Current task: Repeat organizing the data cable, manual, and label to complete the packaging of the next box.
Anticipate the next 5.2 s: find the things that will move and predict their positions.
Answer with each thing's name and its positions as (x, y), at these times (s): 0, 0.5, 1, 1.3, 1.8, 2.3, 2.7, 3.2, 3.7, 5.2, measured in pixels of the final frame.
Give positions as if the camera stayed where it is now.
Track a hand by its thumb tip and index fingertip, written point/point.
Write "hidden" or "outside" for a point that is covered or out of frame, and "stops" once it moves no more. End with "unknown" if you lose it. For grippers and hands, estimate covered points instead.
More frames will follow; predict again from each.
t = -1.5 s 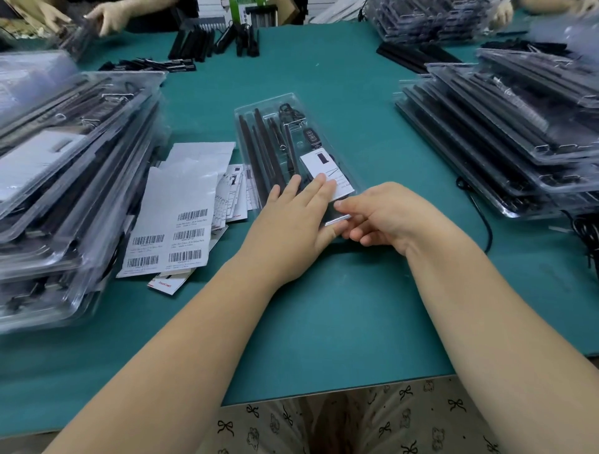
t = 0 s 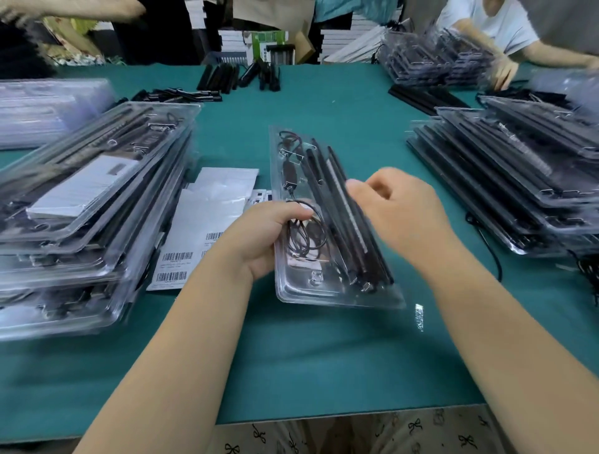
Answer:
clear blister pack with black rods and cable: (329, 220) (342, 235) (336, 254) (336, 255) (339, 267) (339, 267) (339, 267) (339, 267) (339, 267) (328, 248)
white barcode label sheet: (204, 225) (204, 225) (204, 225) (207, 205) (309, 219) (331, 200) (308, 195) (300, 196) (248, 216) (222, 217)
small barcode sticker: (213, 238) (213, 238) (213, 238) (241, 232) (293, 221) (352, 208) (334, 199) (356, 176) (376, 155) (296, 176)
left hand: (311, 217)/(329, 217) (326, 230)/(297, 245) (299, 218)/(273, 240) (244, 220)/(222, 229) (314, 193)/(315, 225) (313, 210)/(320, 210) (300, 198)/(307, 189) (281, 186)/(287, 173) (250, 226)/(209, 194) (341, 248)/(297, 199)
right hand: (347, 180)/(359, 200) (352, 204)/(378, 201) (341, 216)/(368, 215) (339, 221)/(365, 234) (301, 181)/(297, 195) (354, 182)/(384, 137) (327, 194)/(319, 177) (320, 200)/(318, 199) (400, 166)/(387, 155) (294, 164)/(305, 159)

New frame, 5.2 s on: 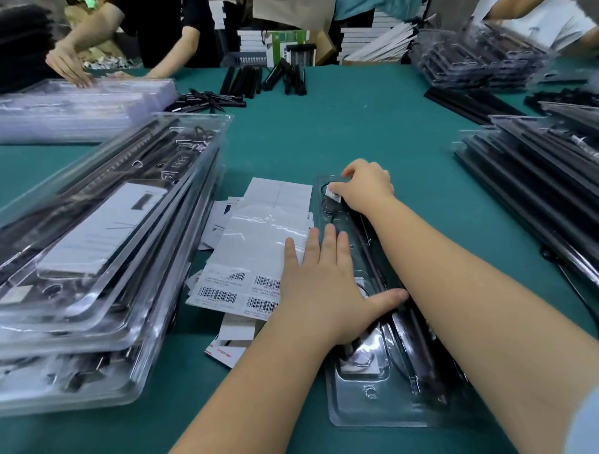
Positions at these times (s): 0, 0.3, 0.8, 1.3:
right hand: (331, 180)/(343, 173) (325, 178)/(346, 175) (317, 210)/(321, 179) (334, 213)/(322, 207)

